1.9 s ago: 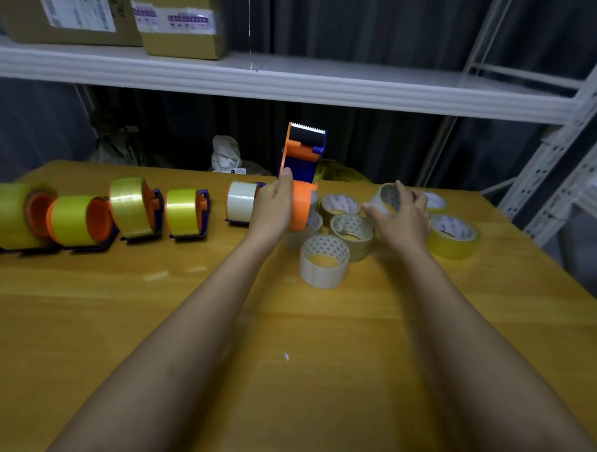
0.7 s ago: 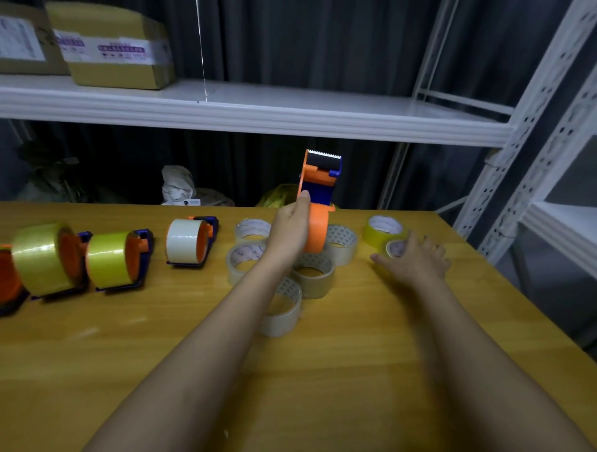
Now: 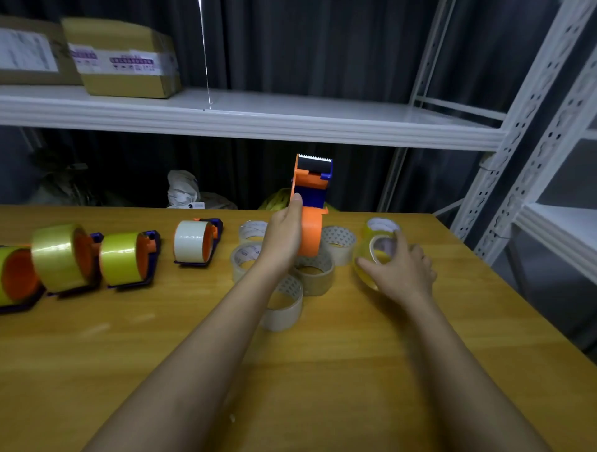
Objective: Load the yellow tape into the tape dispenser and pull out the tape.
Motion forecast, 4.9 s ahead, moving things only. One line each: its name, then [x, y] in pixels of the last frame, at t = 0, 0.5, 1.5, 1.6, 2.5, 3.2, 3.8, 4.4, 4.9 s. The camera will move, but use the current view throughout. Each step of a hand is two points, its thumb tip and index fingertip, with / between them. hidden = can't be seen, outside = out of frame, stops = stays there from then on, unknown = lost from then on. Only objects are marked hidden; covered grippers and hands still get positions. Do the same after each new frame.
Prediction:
orange and blue tape dispenser: [310, 203] [230, 215] [162, 262] [161, 264] [165, 266] [169, 269] [173, 270] [199, 257] [145, 234]
yellow tape roll: [377, 261] [280, 239] [206, 302] [205, 304] [196, 310] [195, 318] [191, 321] [202, 308] [168, 277]
left hand: [298, 190]/[312, 216] [203, 206]/[231, 239] [136, 281]/[178, 299] [135, 285]/[173, 305] [137, 284]/[182, 301] [147, 292]/[182, 323] [160, 296]/[188, 325] [183, 321]/[190, 298] [116, 279]/[147, 259]
right hand: [357, 256]/[395, 228] [267, 219]/[282, 210] [206, 284]/[198, 271] [211, 282]/[193, 278] [183, 294]/[201, 266] [191, 283]/[192, 275] [198, 283]/[160, 302] [213, 271]/[192, 275] [208, 283]/[216, 272]

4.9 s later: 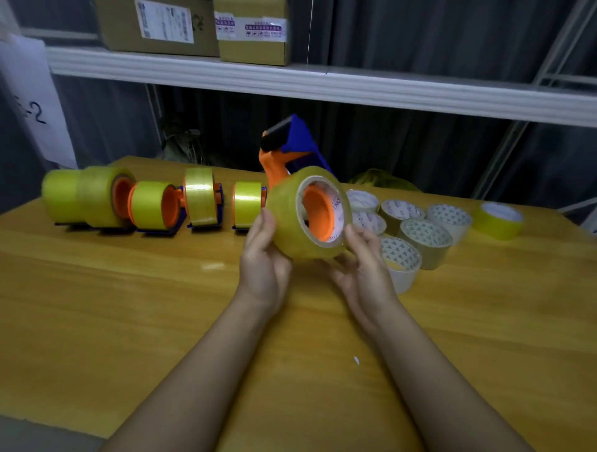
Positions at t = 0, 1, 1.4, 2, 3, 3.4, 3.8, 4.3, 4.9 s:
orange and blue tape dispenser: [294, 172] [309, 179] [308, 180] [303, 173] [310, 182] [306, 188] [311, 188] [324, 198] [337, 208]
yellow tape roll: [310, 215] [329, 220] [328, 221] [316, 220] [303, 228] [311, 232] [311, 232] [312, 240] [322, 250]
left hand: [274, 206]/[293, 196] [308, 218]/[313, 222] [306, 217]/[311, 227] [295, 207]/[289, 205] [288, 226]/[306, 210] [310, 247]/[318, 211] [313, 246]/[313, 208] [308, 237]/[322, 220] [313, 258]/[332, 228]
right hand: [343, 228]/[340, 224] [353, 229]/[358, 208] [347, 231]/[351, 211] [353, 229]/[367, 201] [306, 264]/[310, 247] [319, 255]/[310, 236] [317, 256]/[312, 239] [304, 291]/[332, 196] [322, 264]/[343, 208]

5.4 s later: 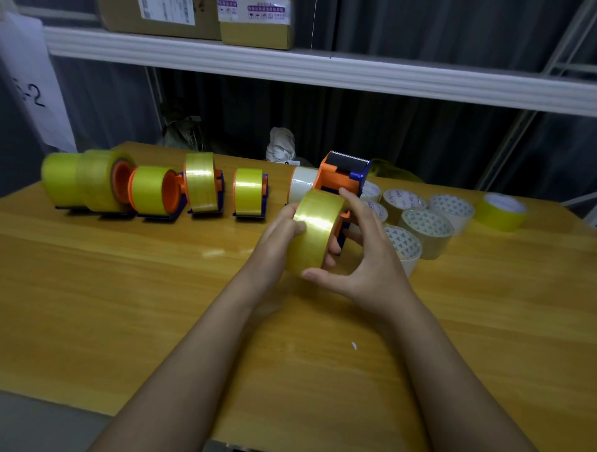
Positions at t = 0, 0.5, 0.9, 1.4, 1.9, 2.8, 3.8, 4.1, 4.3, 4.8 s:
left hand: [305, 225]/[325, 210] [299, 228]/[325, 210] [312, 235]/[330, 212] [308, 233]/[322, 213] [309, 234]/[327, 215] [307, 231]/[326, 209] [320, 231]/[333, 213] [309, 220]/[324, 210] [312, 234]/[327, 210] [316, 236]/[333, 211]
right hand: [301, 277]/[340, 187] [299, 278]/[333, 189] [318, 248]/[342, 192] [299, 277]/[335, 187] [312, 258]/[335, 192] [304, 273]/[338, 187] [323, 242]/[333, 199] [307, 269]/[340, 189] [307, 269]/[340, 191] [328, 230]/[327, 208]

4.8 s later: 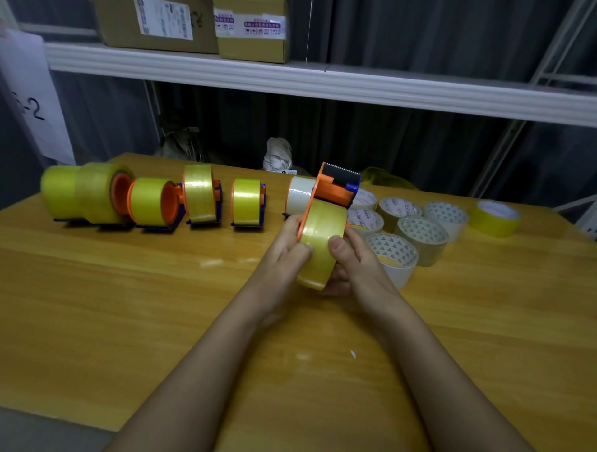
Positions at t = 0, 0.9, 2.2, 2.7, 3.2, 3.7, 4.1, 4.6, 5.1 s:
orange and blue tape dispenser: [332, 199] [327, 207] [343, 239] [344, 237] [348, 237] [351, 243] [347, 237] [349, 237] [342, 232]
yellow tape roll: [321, 244] [311, 249] [317, 268] [316, 266] [325, 270] [323, 272] [321, 268] [317, 252] [309, 241]
left hand: [314, 246]/[330, 222] [296, 213]/[324, 225] [331, 227]/[313, 257] [333, 242]/[326, 248] [339, 251]/[334, 246] [334, 251]/[330, 255] [333, 243]/[329, 251] [308, 228]/[311, 234] [293, 226]/[300, 218]
right hand: [325, 240]/[324, 218] [311, 244]/[316, 226] [376, 218]/[370, 221] [392, 214]/[386, 219] [392, 217]/[390, 230] [394, 210]/[388, 215] [397, 213]/[389, 219] [422, 210]/[415, 213] [420, 215]/[410, 217]

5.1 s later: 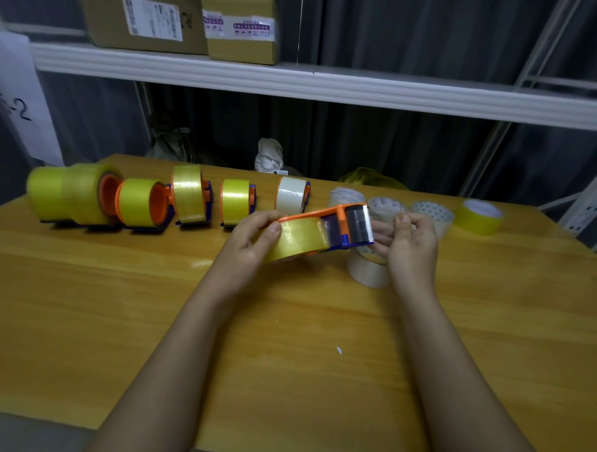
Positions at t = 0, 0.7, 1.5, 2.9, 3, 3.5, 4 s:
orange and blue tape dispenser: [328, 230] [318, 227] [307, 223] stops
yellow tape roll: [297, 240] [290, 236] [278, 234] [278, 234] [279, 234] stops
left hand: [279, 224]/[288, 217] [281, 218]/[287, 222] [273, 208]/[271, 218] stops
right hand: [404, 213]/[395, 216] [397, 204]/[389, 205] [365, 209]/[359, 207] [363, 214]/[364, 208] [363, 215]/[365, 207] [363, 214]/[362, 204] [360, 214]/[357, 205]

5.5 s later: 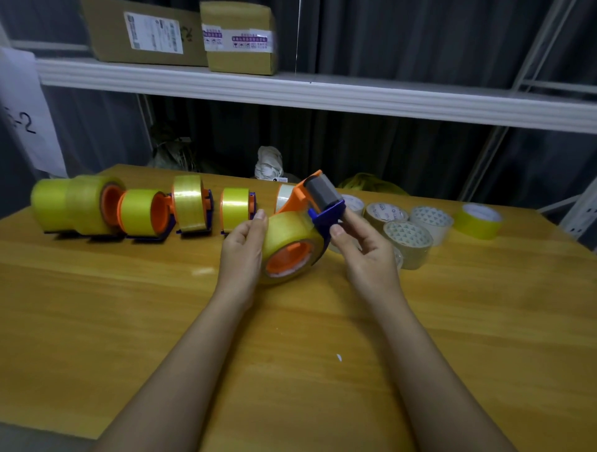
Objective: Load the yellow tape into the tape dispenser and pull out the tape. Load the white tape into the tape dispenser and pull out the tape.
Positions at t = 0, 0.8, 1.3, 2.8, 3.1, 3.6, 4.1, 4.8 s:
orange and blue tape dispenser: [305, 214] [330, 203] [342, 187] [286, 184] [271, 181] [265, 194] [258, 193] [258, 193]
yellow tape roll: [287, 247] [312, 239] [327, 221] [275, 201] [267, 199] [271, 197] [267, 191] [267, 191]
tape dispenser with white roll: [285, 197] [285, 197] [285, 197] [220, 112] [203, 114] [217, 115] [235, 129] [262, 265]
left hand: [265, 208]/[279, 232] [297, 229]/[309, 220] [271, 195]/[282, 191] [222, 114]/[219, 109] [209, 117]/[205, 111] [222, 119]/[220, 113] [210, 112]/[225, 115] [247, 199]/[256, 221]
right hand: [332, 230]/[333, 204] [286, 267]/[365, 198] [309, 233]/[366, 189] [271, 188]/[295, 183] [263, 182]/[282, 184] [280, 180]/[294, 187] [306, 147]/[311, 136] [281, 262]/[280, 214]

